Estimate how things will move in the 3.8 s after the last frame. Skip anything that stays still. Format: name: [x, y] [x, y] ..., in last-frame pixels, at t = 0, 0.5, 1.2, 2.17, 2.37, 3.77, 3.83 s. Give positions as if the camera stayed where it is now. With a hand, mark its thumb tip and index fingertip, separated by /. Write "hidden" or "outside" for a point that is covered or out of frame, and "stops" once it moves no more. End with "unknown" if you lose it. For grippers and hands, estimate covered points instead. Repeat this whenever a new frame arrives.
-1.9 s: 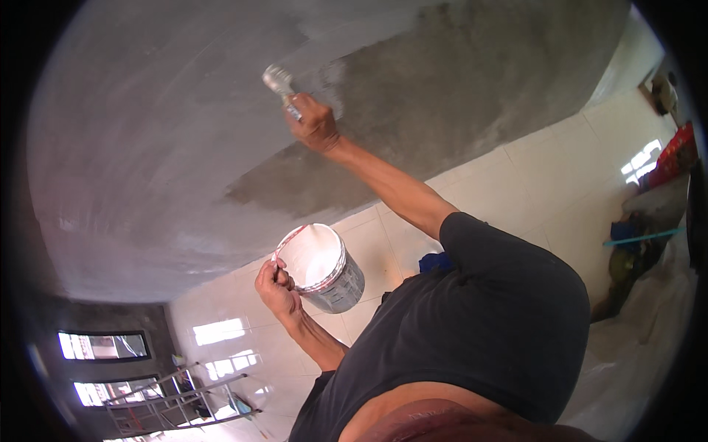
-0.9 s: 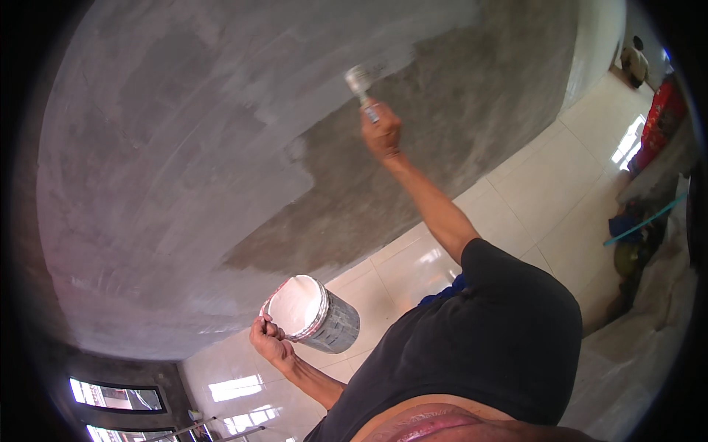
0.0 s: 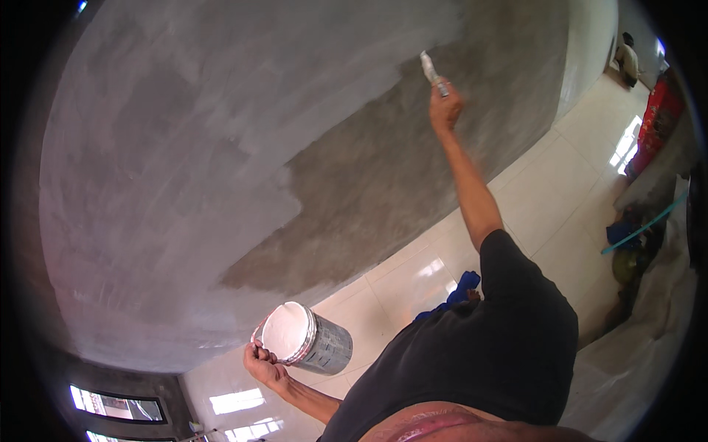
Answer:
paint-stained flat paintbrush: [434, 74] [369, 117] [415, 76] [427, 63] [361, 100] [247, 194] [248, 196]
left hand: [247, 344]/[257, 346] [243, 346]/[254, 349] [243, 354]/[252, 352] [245, 351]/[253, 350] [243, 356]/[251, 355] [263, 351]/[271, 352] [262, 352]/[270, 353]
right hand: [434, 86]/[438, 82] [381, 124]/[383, 116] [412, 90]/[416, 86] [426, 73]/[431, 71] [371, 109]/[375, 103] [257, 204]/[254, 194] [258, 202]/[255, 192]

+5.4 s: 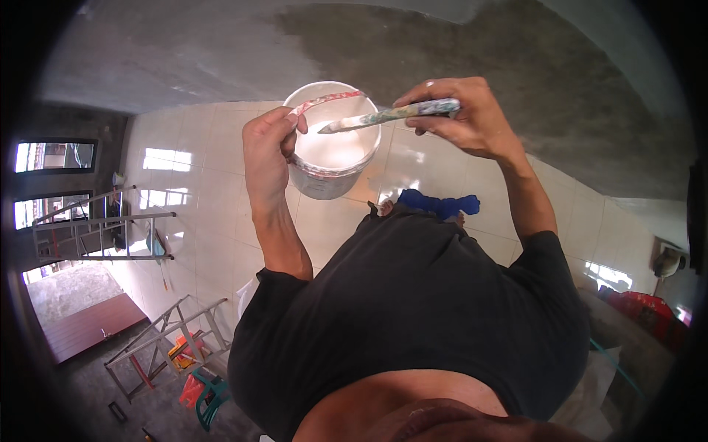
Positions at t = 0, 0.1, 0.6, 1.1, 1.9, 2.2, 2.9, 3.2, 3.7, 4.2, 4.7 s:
paint-stained flat paintbrush: [385, 115] [359, 127] [353, 131] [367, 104] [368, 123] [374, 106] [366, 130] [384, 108] [395, 113] [369, 113] [365, 104]
paint bucket with red handle: [332, 139] [332, 139] [336, 130] [337, 134] [339, 142] [336, 142] [345, 144] [344, 142] [346, 144] stops
left hand: [289, 115]/[302, 130] [295, 109]/[305, 125] [303, 92]/[314, 113] [307, 93]/[319, 116] [306, 98]/[316, 117] [306, 102]/[317, 120] [306, 93]/[314, 111] [309, 95]/[318, 113] [313, 100]/[322, 118] [310, 96]/[314, 115] [297, 99]/[304, 117]
right hand: [415, 123]/[404, 103] [383, 132]/[372, 117] [374, 131]/[359, 120] [377, 119]/[376, 102] [383, 123]/[384, 115] [382, 120]/[387, 107] [379, 123]/[383, 121] [390, 118]/[397, 103] [397, 122]/[403, 113] [382, 117]/[387, 105] [378, 116]/[386, 105]

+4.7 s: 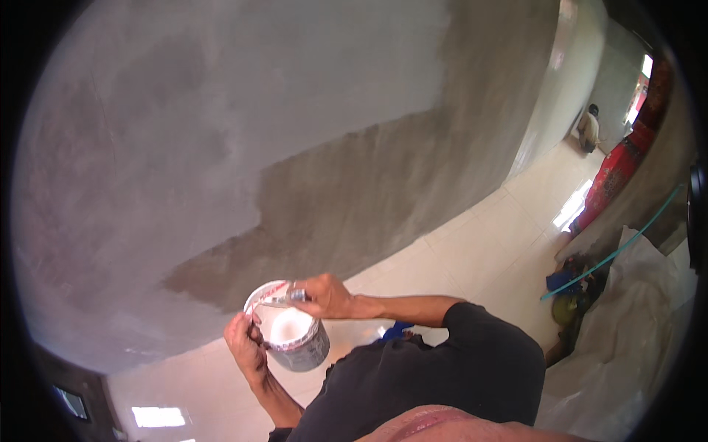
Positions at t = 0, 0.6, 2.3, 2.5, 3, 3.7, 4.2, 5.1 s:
paint-stained flat paintbrush: [282, 299] [286, 304] [277, 311] [282, 303] [281, 314] [286, 302] [283, 310] [287, 308]
paint bucket with red handle: [289, 326] [281, 330] [277, 335] [279, 330] [280, 326] [278, 326] [280, 328] [273, 330]
right hand: [293, 302]/[293, 293] [290, 296]/[294, 294] [291, 301]/[291, 297] [291, 309]/[286, 300] [283, 306]/[288, 306] [291, 307]/[287, 298] [288, 301]/[293, 302] [291, 299]/[294, 299]

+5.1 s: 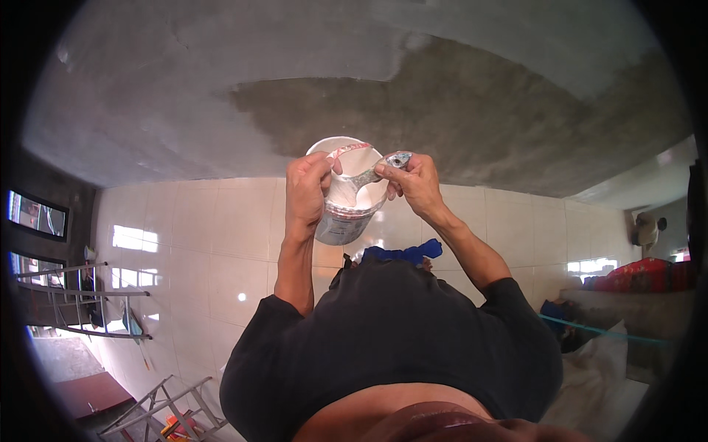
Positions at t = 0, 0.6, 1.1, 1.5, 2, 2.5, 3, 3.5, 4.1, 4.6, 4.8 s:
paint-stained flat paintbrush: [368, 177] [369, 168] [366, 172] [375, 167] [373, 169] [385, 163] [403, 160] [372, 179] [386, 170] [466, 94] [449, 71]
left hand: [328, 160]/[336, 173] [332, 162]/[339, 178] [331, 164]/[338, 178] [329, 161]/[336, 175] [324, 157]/[332, 170] [327, 154]/[335, 171] [321, 156]/[330, 171] [325, 156]/[335, 170] [317, 157]/[327, 170] [311, 163]/[322, 175] [310, 160]/[321, 171]
right hand: [379, 170]/[379, 171] [377, 174]/[380, 168] [377, 174]/[380, 172] [378, 177]/[385, 167] [385, 165]/[386, 164] [389, 174]/[394, 162] [424, 154]/[421, 155] [388, 170]/[387, 173] [406, 158]/[404, 161] [490, 109]/[481, 100] [460, 85]/[458, 77]

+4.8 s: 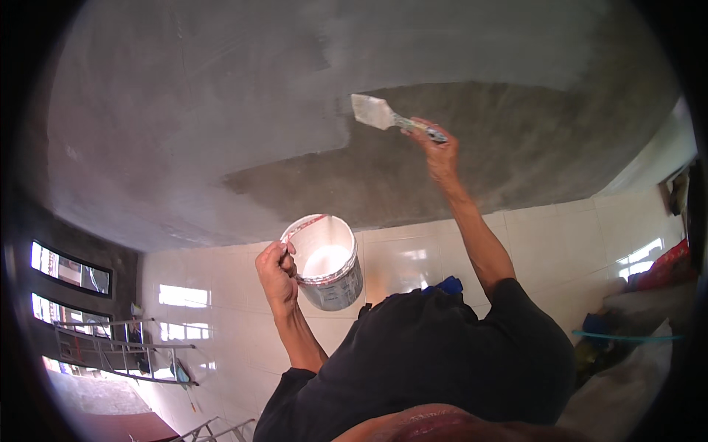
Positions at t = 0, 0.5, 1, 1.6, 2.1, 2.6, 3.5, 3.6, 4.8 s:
paint-stained flat paintbrush: [399, 119] [436, 107] [466, 102] [400, 103] [549, 118] [405, 128] [489, 109] [464, 123] [490, 112]
left hand: [280, 244]/[290, 253] [274, 247]/[287, 255] [276, 245]/[287, 252] [269, 247]/[279, 254] [265, 247]/[276, 254] [263, 247]/[273, 255] [263, 247]/[273, 253] [261, 248]/[272, 253] [270, 261]/[282, 267]
right hand: [413, 130]/[411, 121] [445, 119]/[448, 112] [460, 115]/[467, 112] [407, 116]/[410, 108] [546, 126]/[551, 124] [411, 143]/[417, 129] [485, 125]/[490, 119] [467, 138]/[472, 129] [481, 120]/[488, 118]

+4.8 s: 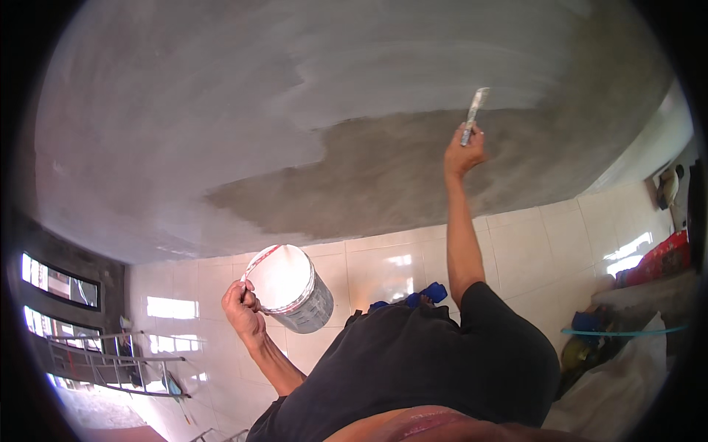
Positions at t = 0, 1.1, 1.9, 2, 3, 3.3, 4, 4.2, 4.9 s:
paint-stained flat paintbrush: [471, 116] [382, 134] [365, 197] [355, 203] [301, 275] [293, 268] [296, 265] [298, 257] [300, 254]
paint bucket with red handle: [289, 288] [286, 286] [288, 285] [285, 286] [268, 286] [271, 288] stops
left hand: [237, 285]/[248, 290] [236, 281]/[246, 289] [214, 261]/[229, 273] [213, 262]/[228, 274] [246, 256]/[259, 271] [247, 256]/[260, 270] [246, 257]/[259, 269] [244, 256]/[257, 270] [251, 254]/[265, 267]
right hand: [460, 125]/[468, 123] [392, 144]/[393, 140] [412, 171]/[395, 165] [398, 180]/[382, 173] [318, 270]/[307, 266] [314, 270]/[301, 261] [308, 254]/[309, 247] [313, 248]/[310, 239] [317, 247]/[318, 239]

